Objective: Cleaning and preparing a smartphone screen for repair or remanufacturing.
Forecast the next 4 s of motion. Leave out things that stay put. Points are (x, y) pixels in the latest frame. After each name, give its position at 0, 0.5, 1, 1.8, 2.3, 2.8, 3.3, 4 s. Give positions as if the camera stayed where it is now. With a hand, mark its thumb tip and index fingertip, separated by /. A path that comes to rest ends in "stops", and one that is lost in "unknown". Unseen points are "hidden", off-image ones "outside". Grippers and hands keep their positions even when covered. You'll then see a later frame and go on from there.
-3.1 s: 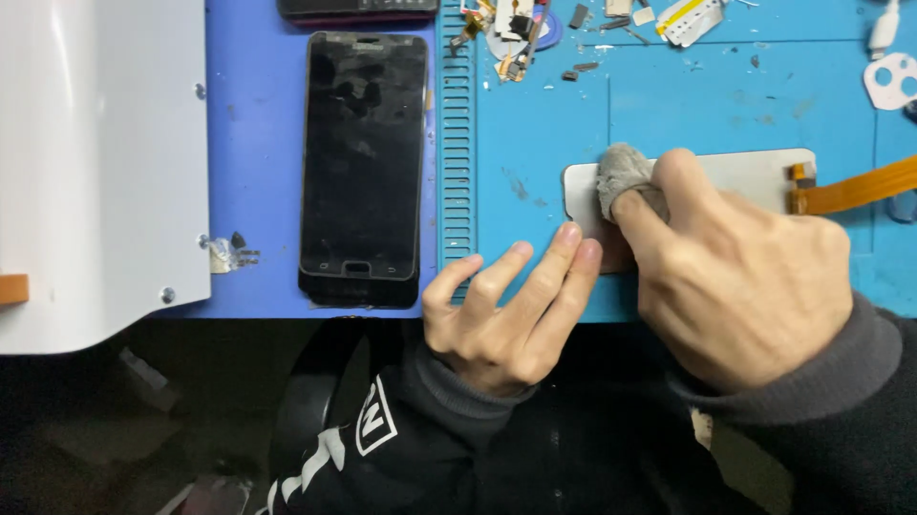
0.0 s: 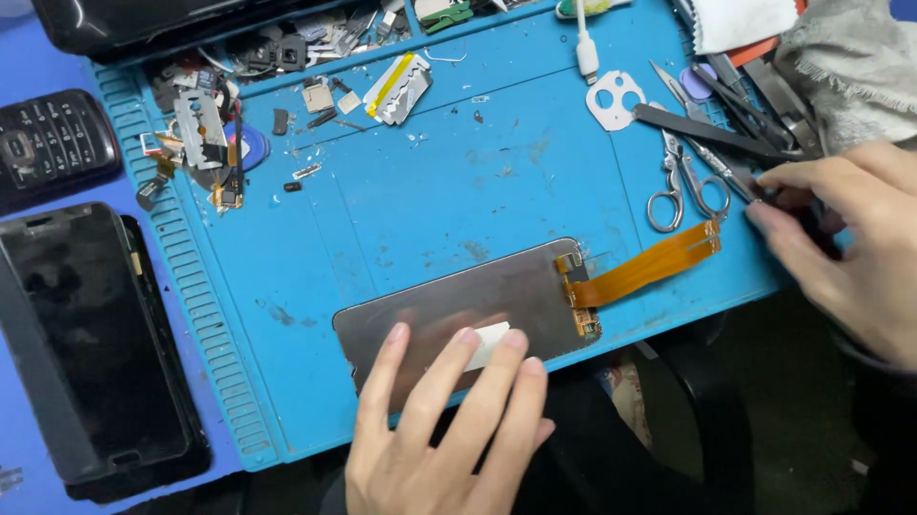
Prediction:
phone screen panel with orange flex cable: (466, 326) (456, 326) (450, 329) (436, 333) stops
thin metal scalpel: (765, 193) (711, 213) (651, 235) (634, 256) (631, 265) (627, 260) (652, 257) (614, 261)
left hand: (546, 418)/(529, 359) (622, 327)/(632, 254) (558, 367)/(538, 299) (517, 314)/(518, 284) (503, 305)/(506, 279) (501, 305)/(499, 282) stops

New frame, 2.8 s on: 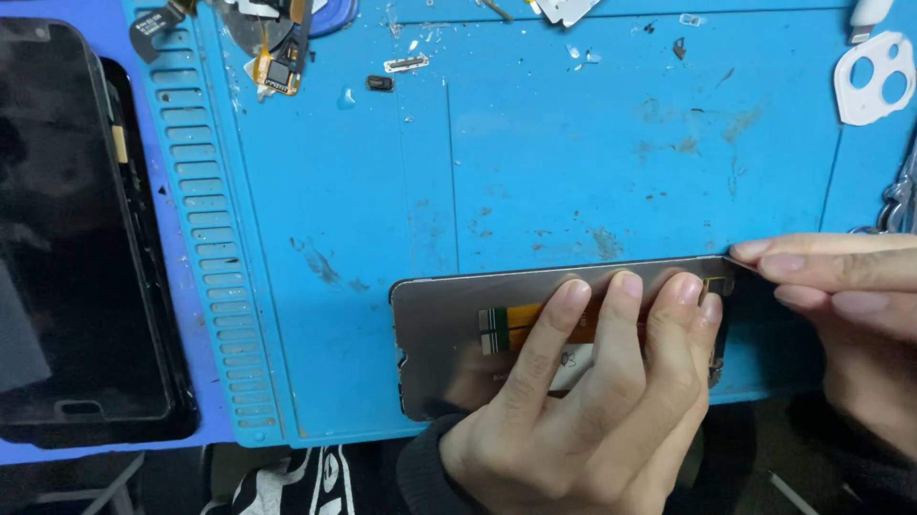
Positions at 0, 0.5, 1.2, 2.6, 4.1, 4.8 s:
phone screen panel with orange flex cable: (562, 338) (558, 332) (563, 338) (573, 351) (574, 352) (565, 349)
thin metal scalpel: (785, 283) (805, 282) (785, 285) (815, 277) (793, 272) (771, 274)
left hand: (676, 333)/(681, 300) (674, 330)/(691, 301) (678, 335)/(685, 308) (683, 371)/(709, 328) (646, 406)/(668, 364) (635, 393)/(671, 357)
right hand: (802, 295)/(840, 285) (860, 272)/(825, 279) (804, 289)/(858, 295) (882, 277)/(859, 282) (810, 254)/(792, 263) (779, 263)/(791, 248)

